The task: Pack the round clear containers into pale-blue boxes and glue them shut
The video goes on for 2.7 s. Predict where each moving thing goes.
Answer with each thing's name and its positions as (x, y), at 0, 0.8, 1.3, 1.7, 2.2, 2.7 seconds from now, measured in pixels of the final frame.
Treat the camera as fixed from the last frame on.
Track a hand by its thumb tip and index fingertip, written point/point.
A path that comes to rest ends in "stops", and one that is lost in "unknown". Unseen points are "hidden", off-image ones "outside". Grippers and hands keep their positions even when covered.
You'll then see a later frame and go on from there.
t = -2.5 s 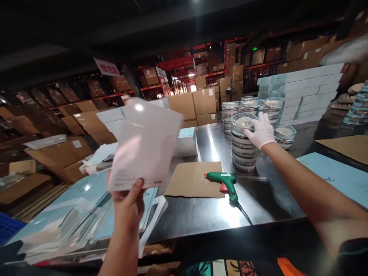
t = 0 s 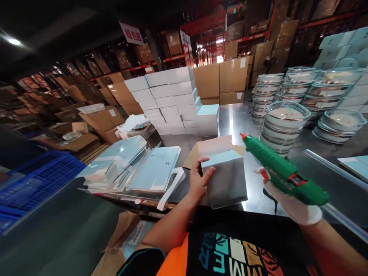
left hand: (214, 166)/(208, 160) (220, 167)/(214, 160) (210, 163)/(207, 158) (217, 173)/(214, 163) (218, 177)/(218, 168) (222, 184)/(231, 177)

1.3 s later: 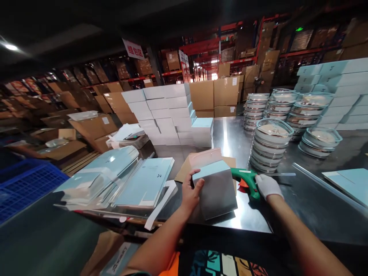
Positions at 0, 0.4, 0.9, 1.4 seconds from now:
left hand: (202, 177)/(199, 171) (209, 188)/(206, 177) (209, 192)/(210, 182) (213, 200)/(222, 192)

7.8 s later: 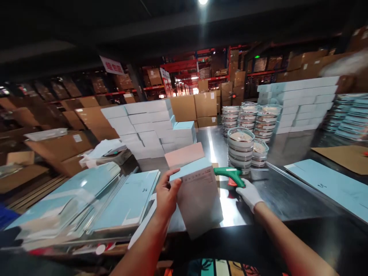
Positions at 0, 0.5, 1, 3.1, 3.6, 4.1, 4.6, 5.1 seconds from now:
pale-blue box: (197, 193) (201, 182) (205, 186) (192, 167) (201, 171) (205, 178) (207, 186) (202, 189)
green hot glue gun: (231, 176) (234, 172) (239, 165) (226, 186) (226, 186) (226, 186) (226, 186) (227, 181)
round clear container: (241, 138) (241, 138) (241, 138) (241, 134) (245, 132) (234, 145) hidden hidden
left hand: (180, 176)/(178, 170) (199, 176)/(192, 167) (203, 178)/(194, 169) (186, 190)/(172, 175) (191, 194)/(180, 179) (193, 202)/(183, 185) (203, 212)/(191, 189) (195, 196)/(189, 181)

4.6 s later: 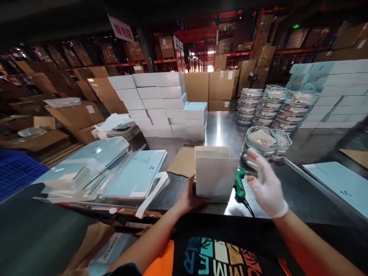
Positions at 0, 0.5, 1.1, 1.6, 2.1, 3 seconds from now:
pale-blue box: (216, 176) (212, 180) stops
green hot glue gun: (240, 184) (239, 177) (239, 171) (245, 168) (252, 164) (235, 192)
left hand: (209, 200)/(198, 176) (204, 186)/(199, 169) (201, 178)/(198, 169) (211, 177)/(205, 168) (208, 176)/(201, 168) (204, 179)/(197, 167)
right hand: (245, 173)/(249, 153) (225, 169)/(230, 157) (237, 181)/(239, 172) unknown

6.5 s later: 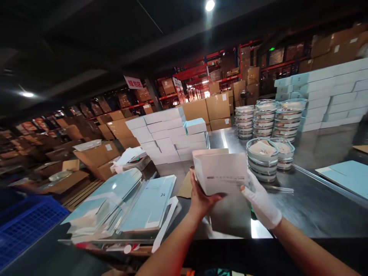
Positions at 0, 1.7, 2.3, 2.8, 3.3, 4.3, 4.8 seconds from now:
pale-blue box: (224, 188) (206, 196) (210, 195) (211, 198) (219, 199) (197, 155) (213, 182)
green hot glue gun: hidden (258, 189) (249, 192) (243, 195) stops
round clear container: (262, 150) (262, 150) (262, 150) (262, 150) (262, 150) (260, 147) (260, 166)
left hand: (225, 198)/(189, 170) (204, 189)/(196, 181) (208, 190)/(199, 182) (200, 186)/(197, 179) (209, 198)/(204, 187) (190, 182)/(181, 172) (211, 202)/(198, 184)
right hand: (240, 183)/(237, 165) (249, 196)/(245, 188) unknown

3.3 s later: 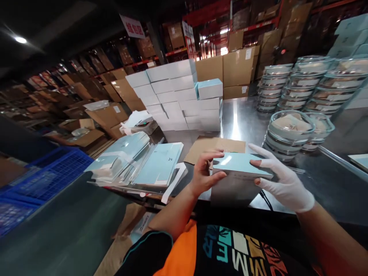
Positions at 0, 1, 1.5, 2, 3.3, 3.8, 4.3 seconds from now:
pale-blue box: (237, 175) (208, 124) (225, 155) (237, 170) (217, 171) (227, 173) (224, 171)
green hot glue gun: (271, 176) (271, 176) (271, 176) (271, 176) (269, 152) (264, 156) (260, 160)
round clear container: (292, 126) (293, 122) (314, 146) hidden hidden hidden hidden
left hand: (226, 173)/(220, 160) (202, 152)/(192, 141) (221, 174)/(209, 154) (229, 186)/(219, 162) (202, 162)/(202, 157) (227, 170)/(221, 161) (213, 161)/(210, 156)
right hand: (251, 177)/(249, 162) (296, 125)/(297, 126) (333, 129)/(318, 135) unknown

